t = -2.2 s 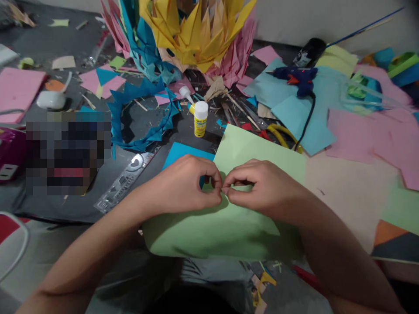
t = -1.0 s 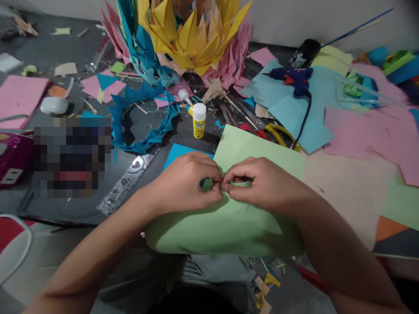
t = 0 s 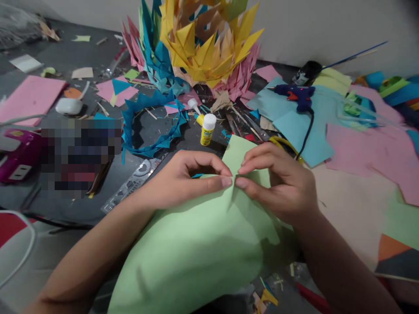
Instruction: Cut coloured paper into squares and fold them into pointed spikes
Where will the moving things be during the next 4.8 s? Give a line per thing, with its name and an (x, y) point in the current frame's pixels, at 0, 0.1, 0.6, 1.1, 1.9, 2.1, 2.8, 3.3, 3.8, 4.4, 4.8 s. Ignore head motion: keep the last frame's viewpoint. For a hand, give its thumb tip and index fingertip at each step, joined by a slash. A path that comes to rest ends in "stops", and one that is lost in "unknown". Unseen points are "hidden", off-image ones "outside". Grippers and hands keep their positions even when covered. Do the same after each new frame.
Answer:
light green paper sheet: (206, 242) (208, 242) (226, 236) (227, 235) (225, 235) (225, 236) (216, 244) (208, 253) (200, 253) (198, 258) (198, 257)
left hand: (231, 182)/(231, 186) (232, 183)/(232, 186) (233, 185)/(236, 185) (232, 186)/(237, 186) (234, 185)/(236, 187) (234, 188)/(236, 190) (232, 195)/(235, 195) (232, 196)/(236, 196) (232, 202)/(233, 202) (235, 201)/(234, 198) (232, 199)/(232, 194)
right hand: (237, 181)/(238, 179) (238, 179)/(237, 180) (236, 182)/(233, 181) (239, 178)/(235, 181) (239, 184)/(238, 185) (240, 188)/(239, 190) (240, 190)/(237, 200) (240, 190)/(238, 200) (237, 193)/(232, 206) (237, 190)/(238, 209) (235, 189)/(237, 206)

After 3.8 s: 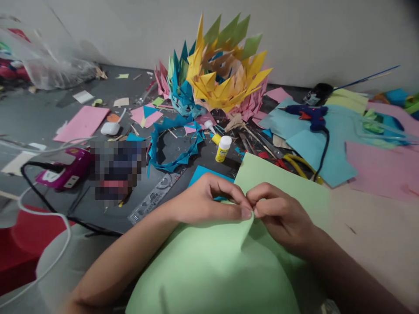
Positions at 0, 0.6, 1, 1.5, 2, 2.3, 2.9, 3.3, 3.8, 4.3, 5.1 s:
light green paper sheet: (223, 266) (220, 271) (220, 270) (217, 270) (217, 271) (217, 271) (219, 266) (218, 266) (222, 266) (227, 267) (238, 258)
left hand: (252, 218)/(253, 218) (255, 217)/(253, 214) (252, 215)/(251, 210) (252, 213)/(249, 207) (251, 217)/(249, 212) (250, 215)/(250, 210) (252, 207)/(248, 203) (252, 207)/(250, 203) (248, 208)/(250, 211) (247, 209)/(250, 212) (241, 198)/(245, 201)
right hand: (255, 210)/(252, 222) (255, 207)/(257, 226) (254, 206)/(256, 223) (255, 206)/(252, 213) (254, 207)/(253, 219) (253, 206)/(253, 218) (254, 201)/(250, 209) (252, 204)/(250, 207) (248, 204)/(253, 211) (249, 204)/(255, 215) (248, 198)/(245, 200)

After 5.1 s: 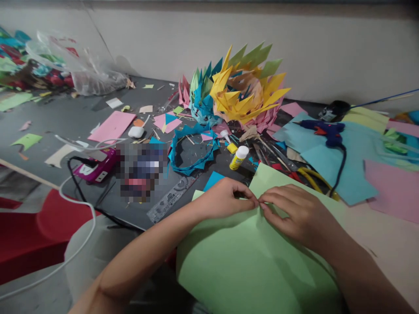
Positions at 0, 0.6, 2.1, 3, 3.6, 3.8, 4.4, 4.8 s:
left hand: (257, 204)/(260, 207) (256, 205)/(259, 208) (261, 209)/(260, 209) (257, 212)/(258, 216) (260, 204)/(262, 209) (260, 207)/(261, 212) (255, 208)/(259, 205) (255, 208)/(258, 207)

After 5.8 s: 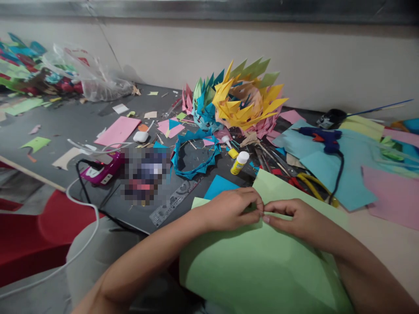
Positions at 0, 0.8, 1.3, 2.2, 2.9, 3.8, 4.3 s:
light green paper sheet: (260, 266) (256, 266) (280, 298) (288, 286) (270, 261) (292, 275) (293, 281)
left hand: (261, 216)/(262, 214) (251, 196)/(250, 195) (250, 180)/(250, 174) (245, 176)/(239, 175) (278, 211)/(260, 185) (271, 226)/(275, 228) (259, 238)/(273, 234)
right hand: (261, 218)/(260, 222) (255, 227)/(257, 234) (305, 270)/(294, 268) outside/(359, 311) (344, 313)/(327, 271) outside/(348, 278) outside/(344, 277)

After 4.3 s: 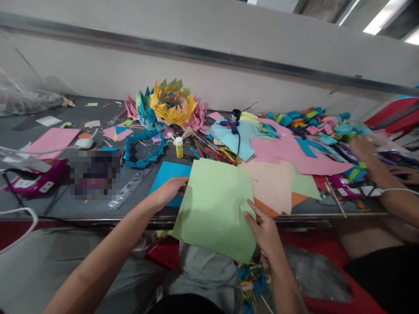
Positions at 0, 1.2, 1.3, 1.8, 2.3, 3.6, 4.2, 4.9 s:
light green paper sheet: (217, 208) (218, 205) (215, 203) (204, 210) (206, 208) (212, 211) (203, 204) (203, 187)
light green paper sheet: (178, 229) (178, 229) (166, 224) (157, 223) (158, 220) (164, 225) hidden hidden
left hand: (190, 185)/(201, 184) (185, 190)/(188, 175) (182, 188)/(185, 173) (178, 185)/(182, 172) (184, 181)/(181, 172) (185, 189)/(184, 189) (167, 193)/(163, 195) (175, 200)/(174, 192)
right hand: (245, 211)/(247, 200) (247, 201)/(249, 191) (243, 201)/(244, 191) (233, 212)/(234, 203) (239, 217)/(247, 205) (239, 222)/(253, 207) (234, 201)/(241, 183) (265, 207)/(250, 180)

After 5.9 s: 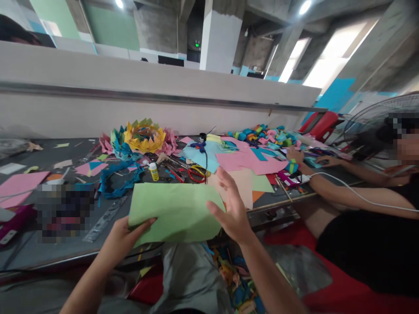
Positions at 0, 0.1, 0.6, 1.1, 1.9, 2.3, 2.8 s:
light green paper sheet: (177, 212) (172, 214) (160, 198) (163, 202) (163, 197) (164, 197) (163, 200)
left hand: (157, 223)/(152, 227) (152, 227)/(148, 228) (134, 213)/(126, 210) (132, 221)/(127, 216) unknown
right hand: (208, 205)/(220, 177) (209, 206)/(221, 181) (215, 198)/(218, 176) (207, 199)/(206, 194) stops

